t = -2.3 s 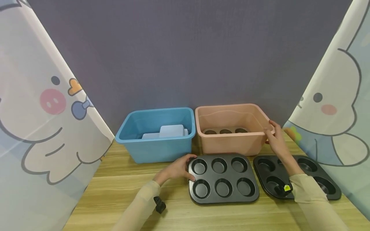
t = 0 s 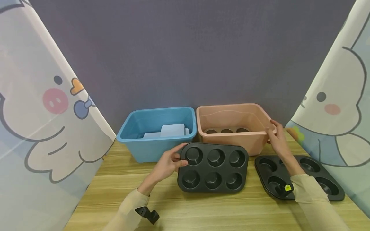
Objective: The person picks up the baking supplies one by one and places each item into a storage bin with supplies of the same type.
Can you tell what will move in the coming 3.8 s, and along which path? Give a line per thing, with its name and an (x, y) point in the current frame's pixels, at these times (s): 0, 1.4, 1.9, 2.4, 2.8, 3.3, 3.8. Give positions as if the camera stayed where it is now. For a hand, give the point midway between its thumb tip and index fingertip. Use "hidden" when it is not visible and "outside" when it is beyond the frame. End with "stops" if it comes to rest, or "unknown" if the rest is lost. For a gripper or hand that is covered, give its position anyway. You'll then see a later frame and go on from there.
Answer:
black six-cup muffin pan: (214, 168) (222, 131) (226, 119) (233, 108) (234, 107) (233, 111) (235, 121)
left hand: (187, 155) (186, 122) (192, 111) (200, 100) (203, 99) (207, 103) (213, 110)

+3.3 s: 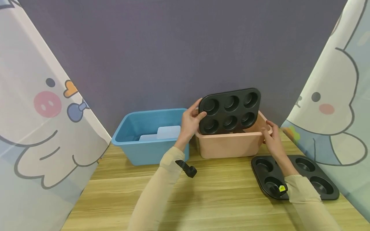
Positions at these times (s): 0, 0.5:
black six-cup muffin pan: (231, 112) (232, 122)
left hand: (205, 105) (210, 111)

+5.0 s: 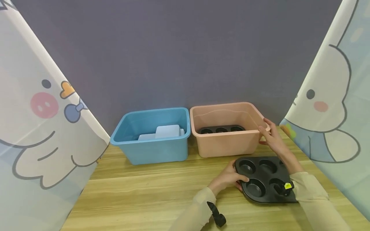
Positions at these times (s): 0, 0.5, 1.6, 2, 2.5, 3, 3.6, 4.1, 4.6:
dark gray six-cup muffin pan: (273, 178) (257, 180) (230, 174) (226, 167) (217, 149) (214, 126) (223, 109) (232, 108) (235, 113)
left hand: (249, 174) (230, 173) (203, 160) (195, 154) (182, 139) (179, 119) (190, 102) (204, 99) (211, 104)

